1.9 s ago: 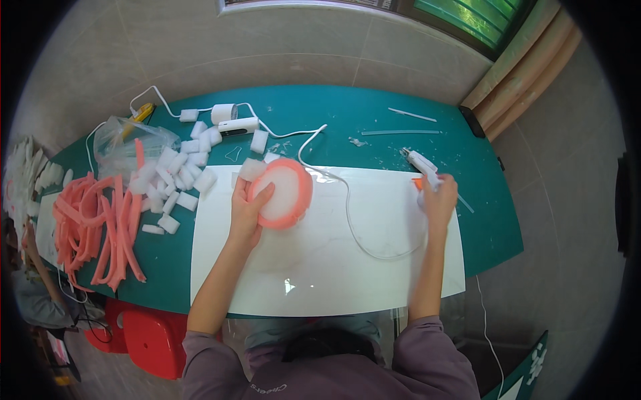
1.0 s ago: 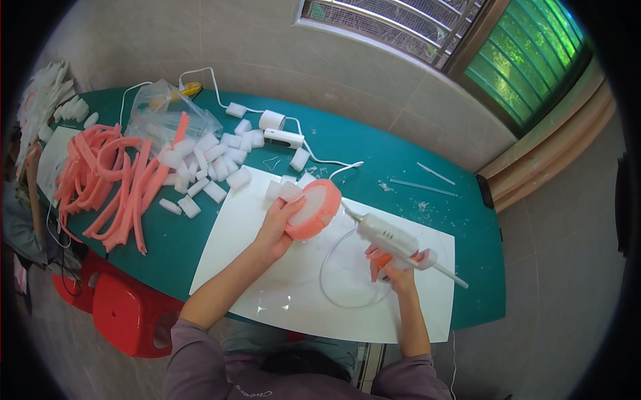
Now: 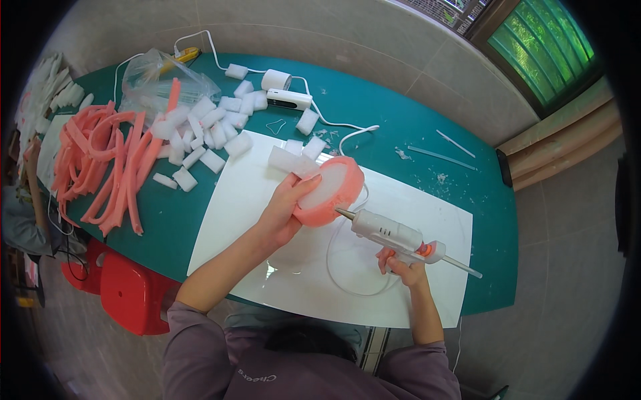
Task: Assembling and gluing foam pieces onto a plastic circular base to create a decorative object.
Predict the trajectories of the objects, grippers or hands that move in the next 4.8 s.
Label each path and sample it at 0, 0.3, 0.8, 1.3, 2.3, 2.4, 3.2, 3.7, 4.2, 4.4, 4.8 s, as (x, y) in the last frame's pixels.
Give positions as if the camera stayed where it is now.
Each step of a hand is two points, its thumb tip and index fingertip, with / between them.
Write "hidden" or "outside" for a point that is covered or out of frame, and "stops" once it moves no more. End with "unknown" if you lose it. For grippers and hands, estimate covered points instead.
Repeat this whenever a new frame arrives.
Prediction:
white foam disc with pink rim: (329, 191) (327, 190) (326, 188) (326, 188) (271, 139) (271, 139) (274, 134) (316, 172) (327, 184) (323, 178) (319, 182)
white hot glue gun with orange trigger: (390, 233) (395, 230) (396, 233) (394, 231) (460, 214) stops
small white foam block: (293, 148) (293, 148) (293, 148) (293, 148) (293, 148) (293, 148) (338, 177) (369, 197) (354, 215) (359, 210) (363, 208)
right hand: (386, 259)/(382, 252) (388, 257)/(387, 251) (390, 261)/(383, 240) (390, 258)/(386, 246) (470, 218)/(461, 220) (465, 222)/(456, 227) (299, 166)/(303, 140) (360, 215)/(377, 192) (349, 230)/(363, 206) (350, 228)/(363, 202) (358, 224)/(374, 200)

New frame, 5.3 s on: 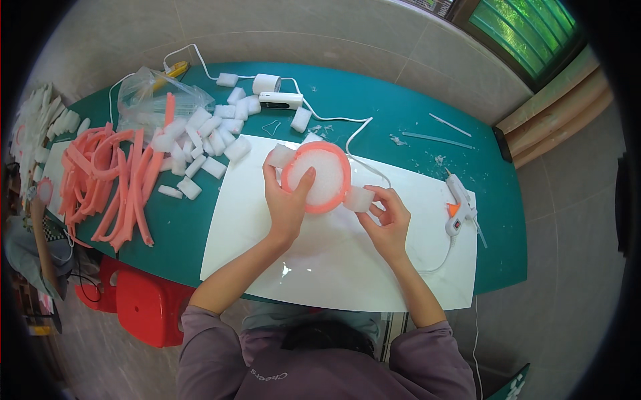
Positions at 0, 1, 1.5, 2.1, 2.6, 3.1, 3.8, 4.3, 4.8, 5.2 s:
white foam disc with pink rim: (317, 177) (320, 184) (323, 193) (325, 198) (321, 182) (340, 210) stops
small white foam block: (360, 199) (358, 203) (354, 197) (352, 197) (351, 204) (365, 242) (364, 254) (366, 248) (365, 247) (368, 242)
left hand: (311, 171)/(284, 151) (318, 180)/(290, 157) (317, 183)/(300, 173) (319, 189)/(304, 179) (322, 175)/(302, 151) (341, 204)/(327, 170) (347, 216)/(332, 172) (346, 213)/(329, 171) (343, 209)/(329, 174) (341, 207)/(327, 184)
right hand: (357, 210)/(365, 188) (353, 213)/(362, 193) (353, 214)/(363, 203) (351, 213)/(360, 207) (347, 215)/(362, 208) (354, 253)/(361, 203) (369, 246)/(360, 227) (357, 251)/(373, 203) (355, 261)/(375, 188) (356, 260)/(369, 191)

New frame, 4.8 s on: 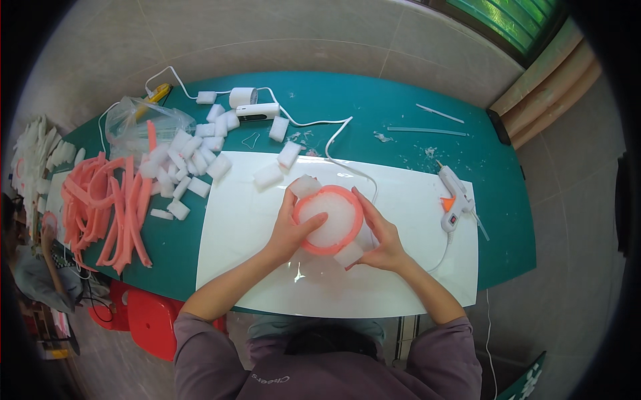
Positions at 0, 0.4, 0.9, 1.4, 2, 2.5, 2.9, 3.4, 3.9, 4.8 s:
small white foam block: (349, 255) (352, 249) (356, 233) (355, 231) (356, 235) (353, 238) (350, 241) (348, 244) stops
left hand: (325, 217)/(310, 181) (324, 215)/(310, 192) (327, 220)/(310, 199) (327, 222)/(310, 200) (329, 225)/(311, 195) (330, 227)/(311, 193) (329, 228)/(313, 193) (327, 228)/(312, 189) stops
right hand: (344, 268)/(356, 192) (345, 267)/(352, 195) (353, 252)/(351, 198) (352, 251)/(351, 200) (350, 255)/(353, 203) (345, 257)/(353, 221) (343, 257)/(354, 227) (342, 257)/(351, 227) (340, 257)/(349, 230) (342, 262)/(340, 223)

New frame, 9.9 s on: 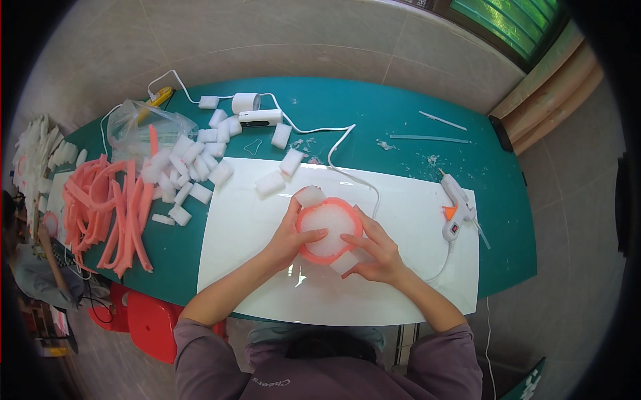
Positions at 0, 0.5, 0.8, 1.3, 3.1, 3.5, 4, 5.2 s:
small white foam block: (345, 263) (345, 262) (345, 260) (348, 256) (359, 238) (359, 241) (358, 250) (355, 258)
left hand: (328, 232)/(315, 191) (327, 231)/(316, 192) (327, 231)/(315, 194) (327, 231)/(316, 199) stops
right hand: (342, 273)/(342, 237) (341, 273)/(341, 237) (342, 273)/(342, 236) (344, 271)/(346, 234) (349, 256)/(357, 230) (349, 264)/(356, 228) (346, 270)/(354, 233) (344, 276)/(352, 234)

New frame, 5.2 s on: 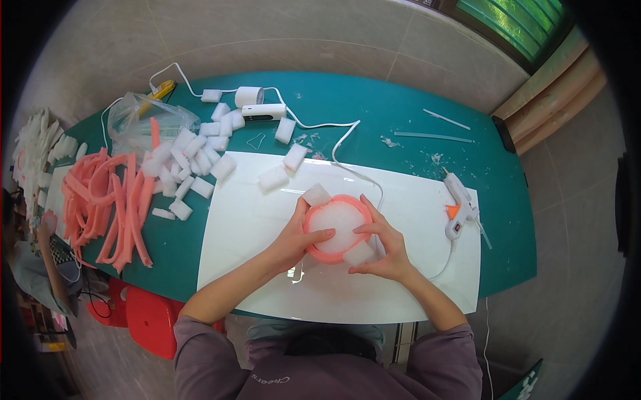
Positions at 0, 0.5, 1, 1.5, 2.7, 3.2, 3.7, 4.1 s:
white foam disc with pink rim: (337, 229) (338, 231) (338, 231) (338, 230) (338, 231) (356, 247) (528, 284) (513, 379)
small white foam block: (360, 255) (358, 257) (358, 257) (358, 255) (354, 250) (362, 289) (510, 286) (505, 395)
left hand: (336, 232)/(322, 196) (336, 233)/(324, 198) (337, 234)/(324, 200) (337, 234)/(323, 199) (335, 231)/(324, 199) (351, 255)/(341, 180) (351, 247)/(353, 204) (357, 240)/(363, 216)
right hand: (348, 272)/(357, 230) (346, 274)/(357, 233) (345, 273)/(356, 233) (344, 271)/(357, 233) (353, 269)/(357, 233) (386, 238)/(379, 222) (528, 302)/(524, 299) (511, 376)/(510, 372)

